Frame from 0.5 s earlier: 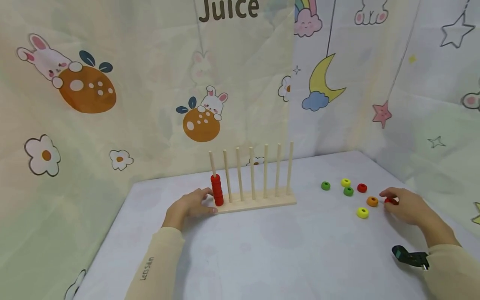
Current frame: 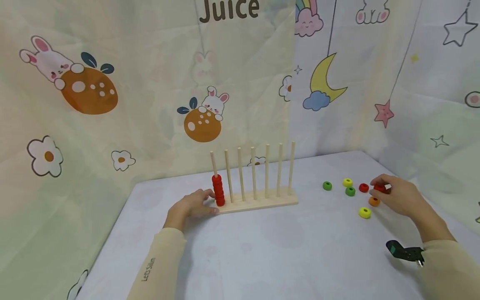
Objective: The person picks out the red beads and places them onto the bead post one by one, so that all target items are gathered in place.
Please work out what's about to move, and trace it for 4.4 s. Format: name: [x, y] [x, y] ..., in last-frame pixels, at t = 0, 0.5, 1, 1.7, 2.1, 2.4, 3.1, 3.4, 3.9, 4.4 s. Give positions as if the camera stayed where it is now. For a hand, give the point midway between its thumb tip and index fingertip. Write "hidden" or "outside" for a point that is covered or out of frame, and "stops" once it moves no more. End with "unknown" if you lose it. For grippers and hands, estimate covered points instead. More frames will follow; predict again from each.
red wooden bead: [379, 188] [355, 179] [337, 175] [315, 172] [299, 170] [286, 166] [258, 162] [245, 164] [230, 162] [216, 152]
right hand: [376, 191] [354, 182] [334, 176] [313, 175] [298, 171] [286, 168] [256, 165] [245, 166] [229, 164] [214, 154]

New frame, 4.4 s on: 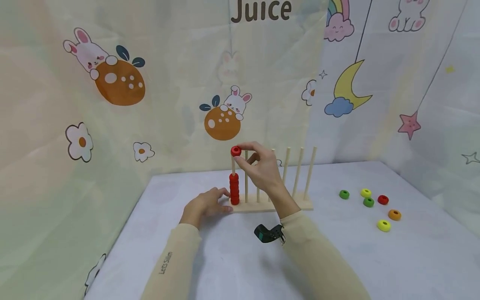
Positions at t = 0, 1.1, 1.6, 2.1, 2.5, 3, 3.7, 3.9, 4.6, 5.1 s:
red wooden bead: [235, 151] [233, 171] stops
right hand: [237, 153] [235, 152] [246, 163] [266, 174] [285, 179] [304, 190] [343, 193] [353, 193] [370, 196] [380, 202]

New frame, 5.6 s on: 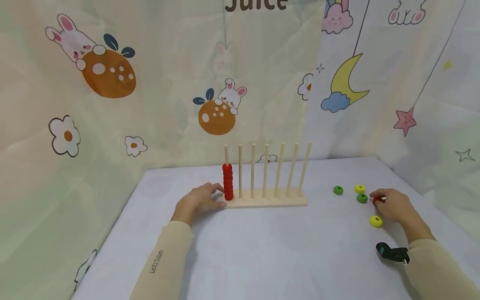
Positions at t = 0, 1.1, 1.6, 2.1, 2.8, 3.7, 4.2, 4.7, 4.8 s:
red wooden bead: hidden [360, 181] [348, 179] [332, 176] [309, 173] [275, 166] [258, 162] [245, 157] [240, 154]

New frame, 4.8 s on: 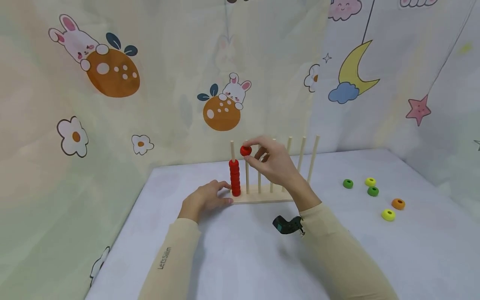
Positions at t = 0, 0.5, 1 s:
red wooden bead: [246, 151] [234, 141] [232, 138]
right hand: [245, 153] [234, 143] [232, 141]

